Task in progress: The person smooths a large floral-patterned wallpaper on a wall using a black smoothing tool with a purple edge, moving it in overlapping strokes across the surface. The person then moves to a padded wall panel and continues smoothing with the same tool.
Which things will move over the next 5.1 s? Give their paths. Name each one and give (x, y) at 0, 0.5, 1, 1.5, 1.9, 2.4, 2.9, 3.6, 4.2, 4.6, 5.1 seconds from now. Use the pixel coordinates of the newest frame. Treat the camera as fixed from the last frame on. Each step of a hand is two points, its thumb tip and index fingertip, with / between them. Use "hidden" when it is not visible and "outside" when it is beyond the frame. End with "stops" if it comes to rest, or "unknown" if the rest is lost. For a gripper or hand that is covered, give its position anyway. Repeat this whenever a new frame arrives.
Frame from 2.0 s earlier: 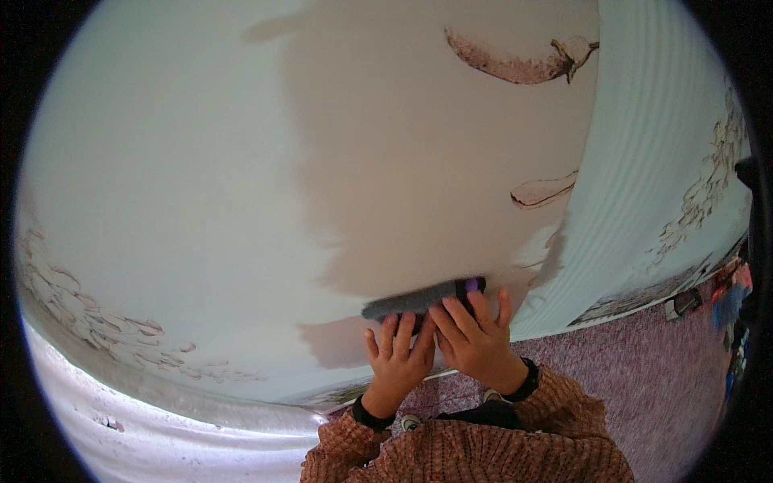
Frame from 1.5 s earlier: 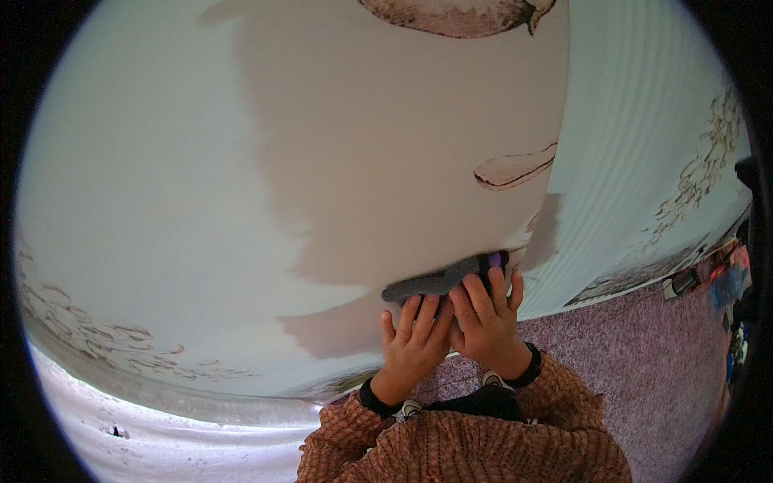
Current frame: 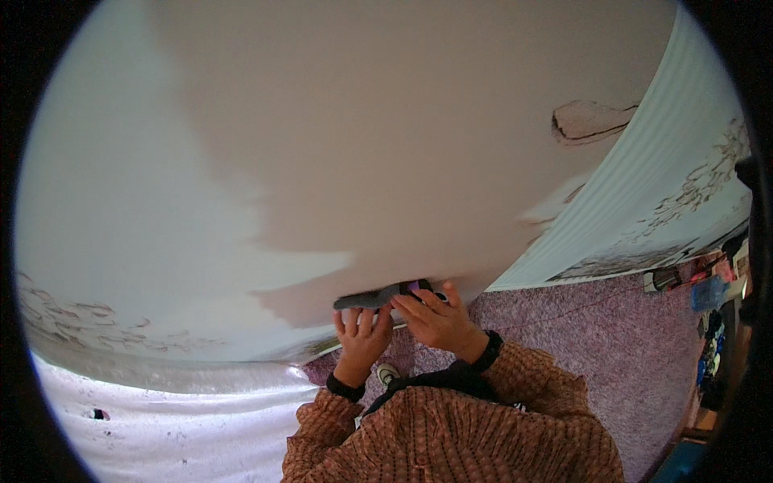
folded gray cloth with purple edge: (384, 297) (384, 296) (409, 300) (356, 263) (324, 261) (252, 223) (162, 135) (185, 197) (175, 210) (116, 171) (93, 184)
left hand: (384, 314)/(386, 303) (389, 319)/(388, 305) (402, 326)/(407, 309) (361, 298)/(354, 283) (331, 293)/(323, 271) (272, 277)/(251, 249) (210, 238)/(171, 192) (218, 266)/(182, 219) (207, 271)/(168, 236) (164, 248)/(126, 211) (152, 257)/(110, 224)
right hand: (408, 318)/(397, 301) (415, 322)/(405, 303) (432, 324)/(421, 307) (377, 302)/(363, 275) (344, 299)/(326, 271) (282, 280)/(257, 236) (214, 243)/(177, 168) (234, 268)/(213, 212) (220, 271)/(193, 231) (160, 253)/(127, 194) (121, 253)/(89, 200)

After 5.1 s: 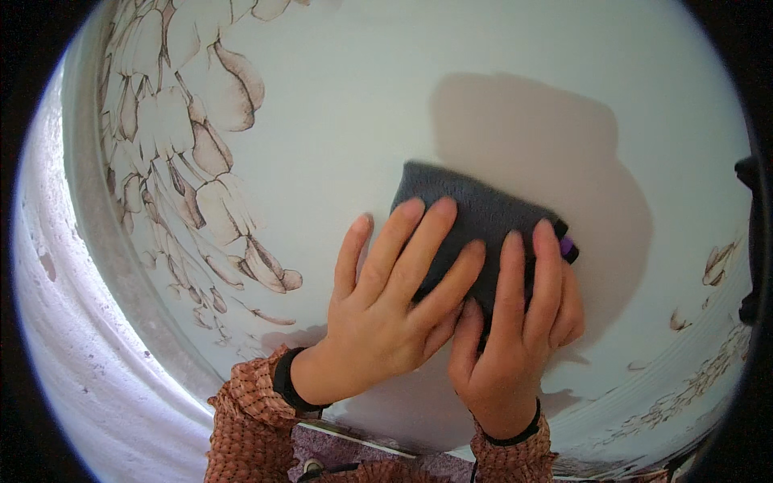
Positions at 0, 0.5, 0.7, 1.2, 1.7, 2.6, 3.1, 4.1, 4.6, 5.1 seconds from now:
folded gray cloth with purple edge: (477, 227) (416, 199) (391, 236) (372, 291) (382, 363) (434, 347) (381, 383) (339, 363) (335, 370) (358, 395)
left hand: (442, 311)/(453, 264) (394, 286)/(399, 233) (374, 311)/(377, 268) (353, 337)/(359, 314) (365, 381)/(375, 367) (405, 378)/(422, 361) (363, 402)/(371, 388) (333, 381)/(338, 371) (328, 391)/(333, 380) (342, 412)/(348, 399)
right hand: (482, 307)/(503, 253) (422, 286)/(440, 226) (393, 309)/(403, 263) (375, 345)/(379, 314) (383, 384)/(386, 365) (424, 381)/(437, 360) (385, 408)/(387, 392) (356, 396)/(358, 375) (351, 404)/(352, 386) (365, 419)/(365, 403)

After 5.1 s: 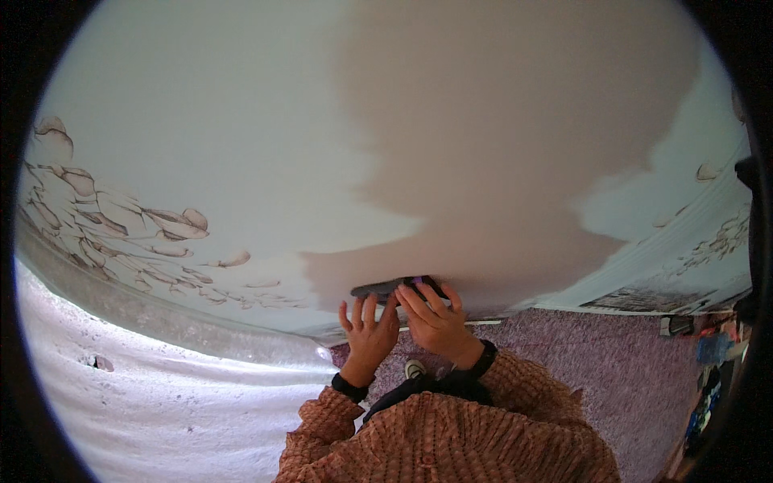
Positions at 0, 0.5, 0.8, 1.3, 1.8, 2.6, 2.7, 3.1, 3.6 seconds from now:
folded gray cloth with purple edge: (396, 289) (420, 295) (441, 270) (498, 237) (460, 296) (413, 283) (408, 281) (397, 300) (386, 302)
left hand: (392, 313)/(390, 297) (409, 316)/(417, 299) (432, 300)/(440, 284) (476, 283)/(486, 261) (440, 320)/(451, 302) (411, 310)/(412, 293) (407, 307)/(406, 291) (400, 324)/(392, 306) (400, 324)/(386, 305)
right hand: (412, 313)/(403, 296) (438, 311)/(431, 297) (457, 297)/(452, 279) (503, 272)/(509, 249) (471, 315)/(468, 300) (435, 308)/(425, 292) (428, 305)/(417, 290) (415, 318)/(404, 303) (406, 317)/(394, 305)

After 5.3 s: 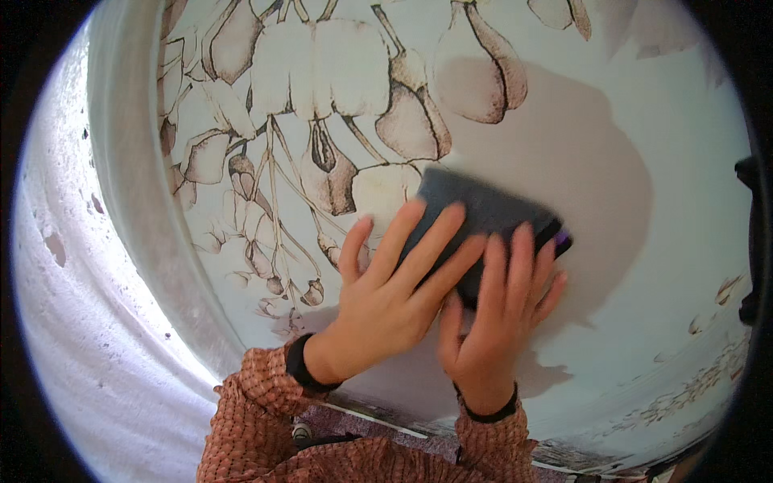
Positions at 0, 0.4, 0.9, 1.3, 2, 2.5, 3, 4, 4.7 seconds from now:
folded gray cloth with purple edge: (483, 222) (492, 177) (452, 206) (404, 230) (373, 205) (338, 218) (312, 201) (268, 158) (273, 265)
left hand: (434, 282)/(454, 245) (432, 261)/(456, 209) (409, 275)/(430, 230) (377, 286)/(391, 243) (343, 267)/(355, 222) (323, 265)/(328, 224) (298, 257)/(298, 213) (249, 223)/(251, 183) (271, 298)/(267, 277)
right hand: (456, 297)/(488, 247) (464, 276)/(497, 217) (428, 293)/(459, 232) (392, 301)/(410, 240) (369, 282)/(380, 221) (338, 280)/(349, 225) (311, 264)/(317, 218) (279, 250)/(270, 200) (279, 308)/(274, 287)

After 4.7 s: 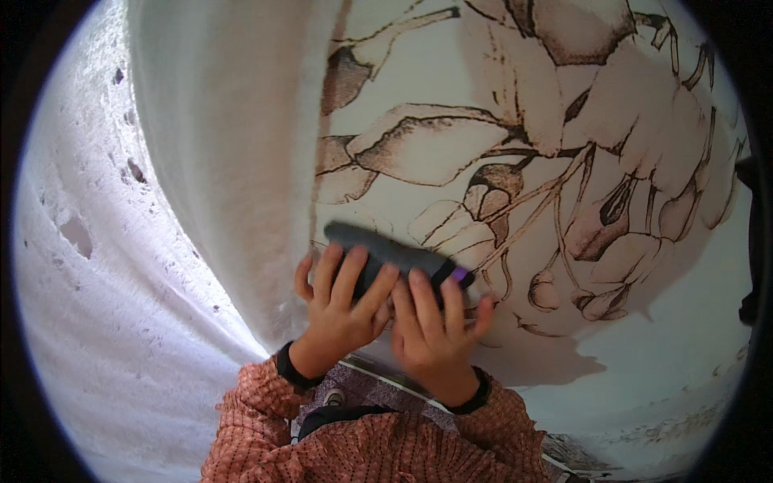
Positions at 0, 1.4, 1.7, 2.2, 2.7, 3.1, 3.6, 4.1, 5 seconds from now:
folded gray cloth with purple edge: (396, 258) (468, 327) (461, 334) (449, 346) (427, 333) (409, 294) (372, 306) (354, 333) (405, 321)
left hand: (388, 296)/(390, 274) (448, 345)/(461, 334) (443, 355)/(458, 342) (431, 361)/(443, 353) (411, 350)/(423, 338) (389, 324)/(395, 306) (364, 334)/(364, 315) (357, 353)/(351, 334) (395, 347)/(402, 332)
right hand: (402, 310)/(400, 286) (467, 354)/(467, 338) (462, 363)/(463, 347) (453, 369)/(453, 355) (433, 359)/(430, 343) (419, 339)/(416, 316) (389, 344)/(383, 325) (375, 357)/(367, 342) (417, 356)/(417, 336)

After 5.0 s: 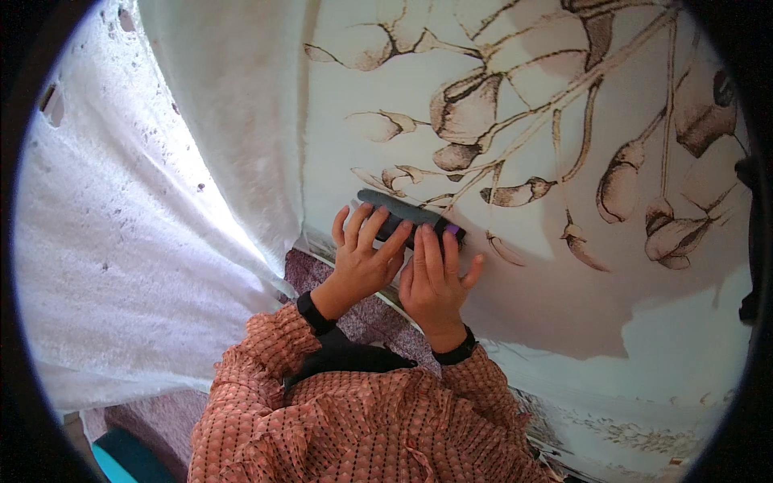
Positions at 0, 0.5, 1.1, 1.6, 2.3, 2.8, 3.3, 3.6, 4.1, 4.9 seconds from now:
folded gray cloth with purple edge: (409, 217) (469, 235) (457, 271) (446, 286) (413, 255) (397, 260) (370, 246) (349, 208) (363, 243) (393, 250)
left hand: (392, 248)/(404, 229) (438, 262)/(460, 247) (428, 289)/(451, 280) (427, 304)/(444, 292) (407, 282)/(415, 264) (399, 286)/(398, 263) (376, 272)/(371, 248) (353, 245)/(348, 221) (368, 272)/(363, 247) (401, 280)/(396, 260)
right hand: (416, 263)/(421, 238) (460, 276)/(472, 252) (456, 304)/(464, 285) (450, 310)/(454, 296) (428, 288)/(424, 267) (412, 287)/(404, 267) (383, 267)/(376, 251) (369, 249)/(361, 230) (378, 270)/(370, 253) (409, 286)/(406, 271)

